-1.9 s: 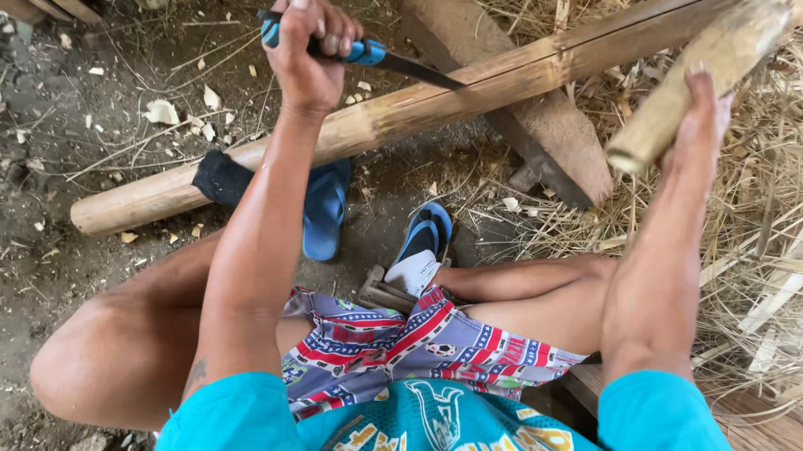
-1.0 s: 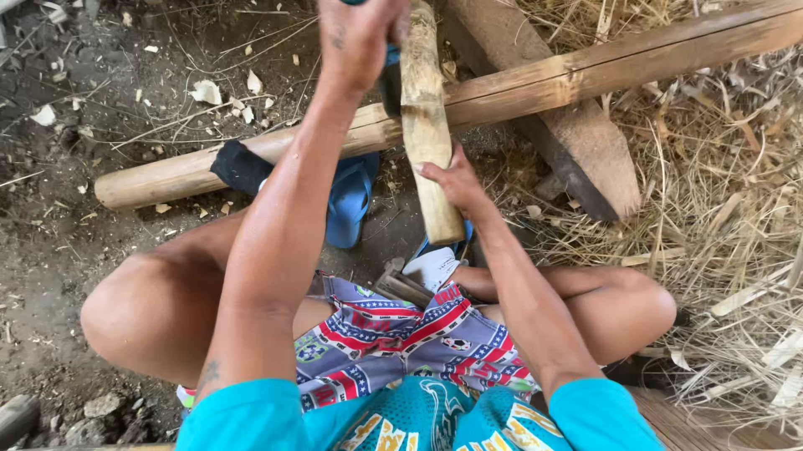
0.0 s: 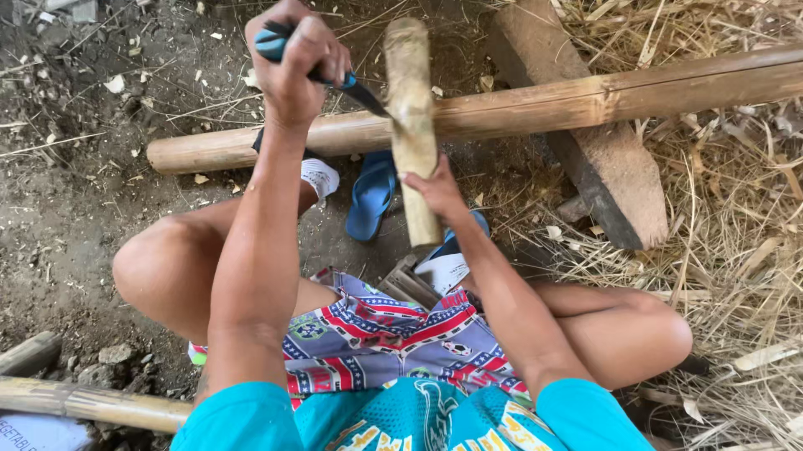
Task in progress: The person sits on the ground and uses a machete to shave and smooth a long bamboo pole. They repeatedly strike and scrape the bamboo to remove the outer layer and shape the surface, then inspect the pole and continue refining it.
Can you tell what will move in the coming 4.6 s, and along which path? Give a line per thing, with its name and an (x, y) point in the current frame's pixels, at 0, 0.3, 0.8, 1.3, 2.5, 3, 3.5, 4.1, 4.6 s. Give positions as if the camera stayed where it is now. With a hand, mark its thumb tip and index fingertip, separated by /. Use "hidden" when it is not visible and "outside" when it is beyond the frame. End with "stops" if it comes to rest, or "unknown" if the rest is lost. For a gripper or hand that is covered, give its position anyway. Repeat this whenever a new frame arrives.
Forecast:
blue-handled machete: (344, 81) (320, 75) (261, 104) (375, 80) (411, 66) (375, 61) (328, 54) (337, 55) (351, 77)
short wooden club: (413, 132) (449, 128) (551, 102) (384, 152) (474, 112) (710, 61) (591, 78) (436, 99) (384, 137)
left hand: (319, 33)/(325, 54) (251, 16)/(271, 45) (143, 68)/(187, 86) (406, 82)/(402, 85) (395, 24)/(391, 49) (319, 14)/(333, 39) outside/(279, 15) outside/(315, 10) outside
right hand: (402, 180)/(425, 156) (441, 173)/(465, 149) (519, 154)/(550, 133) (379, 179)/(407, 147) (469, 166)/(492, 134) (612, 82)/(647, 79) (577, 121)/(603, 120) (439, 142)/(455, 129) (387, 166)/(404, 149)

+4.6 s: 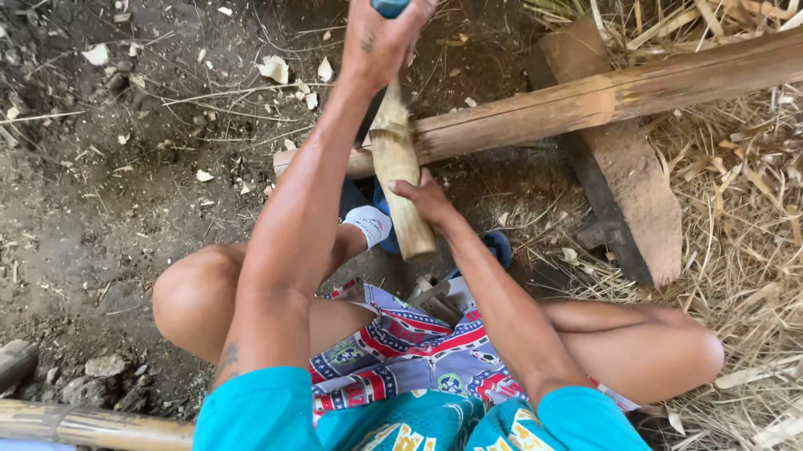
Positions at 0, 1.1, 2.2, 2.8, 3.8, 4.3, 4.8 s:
blue-handled machete: (374, 100) (760, 236) (703, 265) stops
short wooden club: (397, 157) (748, 259) (765, 283) stops
long bamboo pole: (533, 115) (533, 115) (610, 130) (490, 105) (470, 160) (452, 165) (407, 159)
left hand: (421, 4)/(413, 23) (678, 263)/(719, 296) (572, 159)/(616, 97) (442, 139)/(447, 75) (486, 172)/(501, 111) (474, 188)/(498, 140) (505, 197)/(527, 143)
right hand: (397, 185)/(413, 167) (707, 260)/(730, 256) (622, 158)/(679, 142) (583, 130)/(595, 86) (600, 173)/(575, 191) (522, 170)/(525, 175) (568, 196)/(547, 180)

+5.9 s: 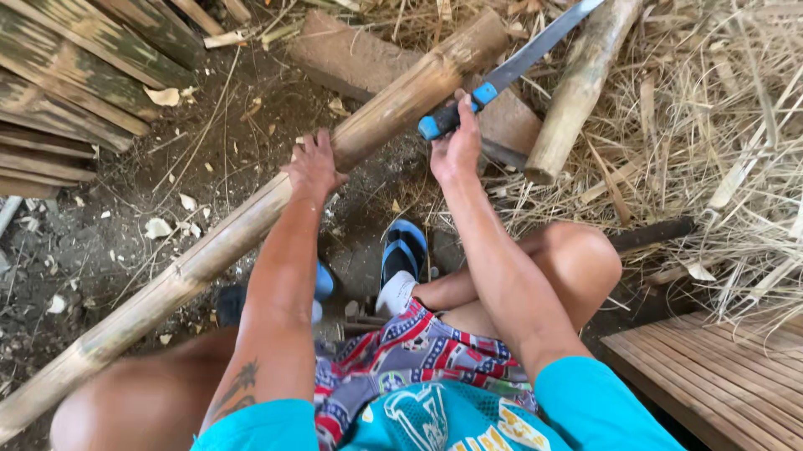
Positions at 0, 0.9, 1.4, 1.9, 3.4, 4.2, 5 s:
blue-handled machete: (499, 80) (477, 58) (417, 76) (507, 97) (465, 58) outside (265, 64)
short wooden club: (581, 85) (595, 67) (534, 98) (531, 89) (651, 56) (470, 112) (405, 115)
long bamboo pole: (257, 215) (283, 185) stops
left hand: (348, 181)/(322, 132) (497, 118)/(498, 106) (455, 61)/(449, 62) (539, 182)/(535, 170) (455, 104)/(449, 109) outside outside/(243, 20)
right hand: (468, 106)/(462, 101) (549, 113)/(590, 97) (517, 145)/(526, 134) (490, 182)/(504, 150) (612, 61)/(668, 24) (469, 145)/(491, 77) (417, 172)/(431, 134)

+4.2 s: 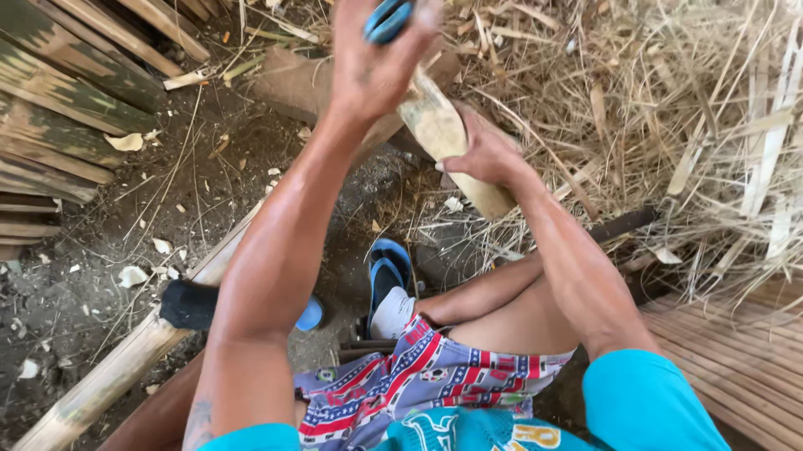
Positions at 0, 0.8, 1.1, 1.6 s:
blue-handled machete: (390, 25) (248, 107) (225, 125) (190, 158)
short wooden club: (445, 135) (384, 141) (493, 82) (372, 146)
left hand: (422, 24)/(413, 36) (207, 47)/(217, 69) (137, 79)/(151, 100) (145, 98)/(146, 111)
right hand: (447, 167)/(463, 101) (400, 195)/(411, 157) (427, 142)/(440, 106) (371, 195)/(388, 163)

